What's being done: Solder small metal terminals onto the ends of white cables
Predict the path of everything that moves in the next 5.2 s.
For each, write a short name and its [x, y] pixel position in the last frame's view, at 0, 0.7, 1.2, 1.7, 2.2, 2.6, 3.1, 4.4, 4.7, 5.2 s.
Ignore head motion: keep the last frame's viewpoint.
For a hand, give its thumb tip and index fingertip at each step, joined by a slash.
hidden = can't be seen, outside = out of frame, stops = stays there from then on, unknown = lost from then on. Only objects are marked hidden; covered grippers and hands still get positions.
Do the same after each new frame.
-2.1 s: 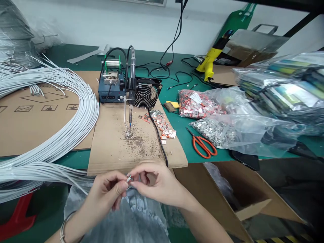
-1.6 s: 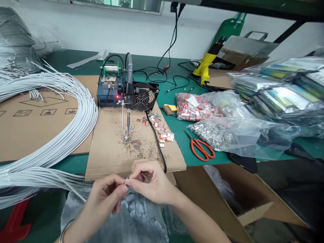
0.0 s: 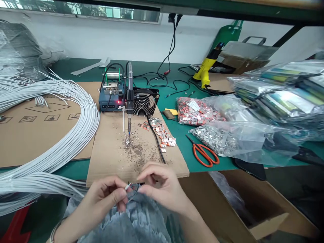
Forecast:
white cable: [79, 194] [81, 193] [80, 195] [110, 189] [96, 180] [102, 173] [102, 169] stops
small metal terminal with orange insert: hidden hidden hidden [173, 141] [166, 138] [131, 141] [132, 139] stops
left hand: [129, 190]/[128, 198] [131, 189]/[128, 197] [132, 190]/[129, 199] [116, 171]/[112, 174] [118, 151]/[115, 155] [126, 140]/[124, 146] [127, 142]/[127, 148] stops
right hand: [137, 183]/[138, 181] [130, 186]/[136, 187] [125, 189]/[132, 190] [171, 144]/[168, 143] [165, 135]/[163, 139] [130, 141]/[130, 140] [129, 138]/[131, 139] stops

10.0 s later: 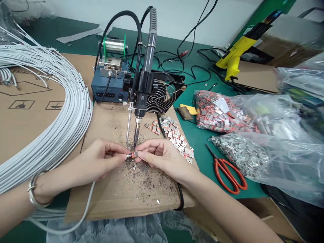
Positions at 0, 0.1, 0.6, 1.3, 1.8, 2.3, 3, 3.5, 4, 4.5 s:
small metal terminal with orange insert: [135, 155] [135, 155] [136, 154] [135, 164] [138, 158] [137, 155] stops
left hand: [129, 158]/[130, 160] [130, 158]/[131, 160] [130, 158]/[129, 162] [134, 166]/[128, 173] [133, 160]/[129, 168] [131, 158]/[125, 164] stops
right hand: [135, 154]/[135, 153] [135, 154]/[134, 153] [135, 154]/[136, 153] [138, 164]/[132, 161] [135, 161]/[133, 160] [134, 158]/[135, 155] stops

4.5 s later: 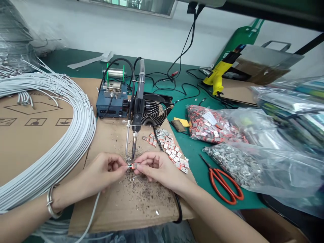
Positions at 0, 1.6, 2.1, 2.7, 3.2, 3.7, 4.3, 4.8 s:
white cable: hidden [30, 189] [29, 181] outside outside outside outside outside
left hand: [130, 168]/[127, 175] [31, 182]/[27, 192] [36, 176]/[35, 180] outside outside outside outside outside

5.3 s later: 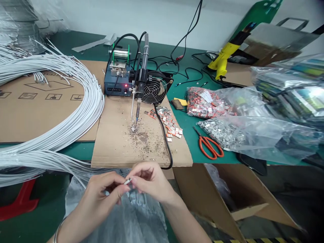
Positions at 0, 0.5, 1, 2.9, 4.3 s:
white cable: [81, 182] [82, 185] [81, 186] hidden [112, 150]
small metal terminal with orange insert: hidden hidden hidden [169, 134] [139, 125]
left hand: [127, 185]/[128, 193] [133, 188]/[128, 196] [130, 185]/[124, 193] unknown
right hand: [127, 182]/[125, 184] [130, 182]/[135, 187] [132, 176]/[135, 174] [171, 134]/[169, 135] [138, 126]/[139, 125]

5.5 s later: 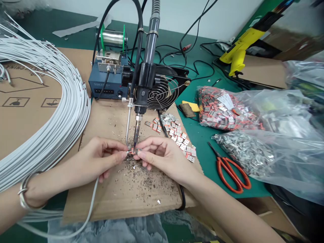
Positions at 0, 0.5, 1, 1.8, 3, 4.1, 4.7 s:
white cable: [93, 202] [92, 203] [89, 203] [89, 203] [89, 205] [89, 208] [88, 208]
left hand: [129, 153]/[122, 161] [130, 155]/[127, 162] [131, 154]/[130, 162] stops

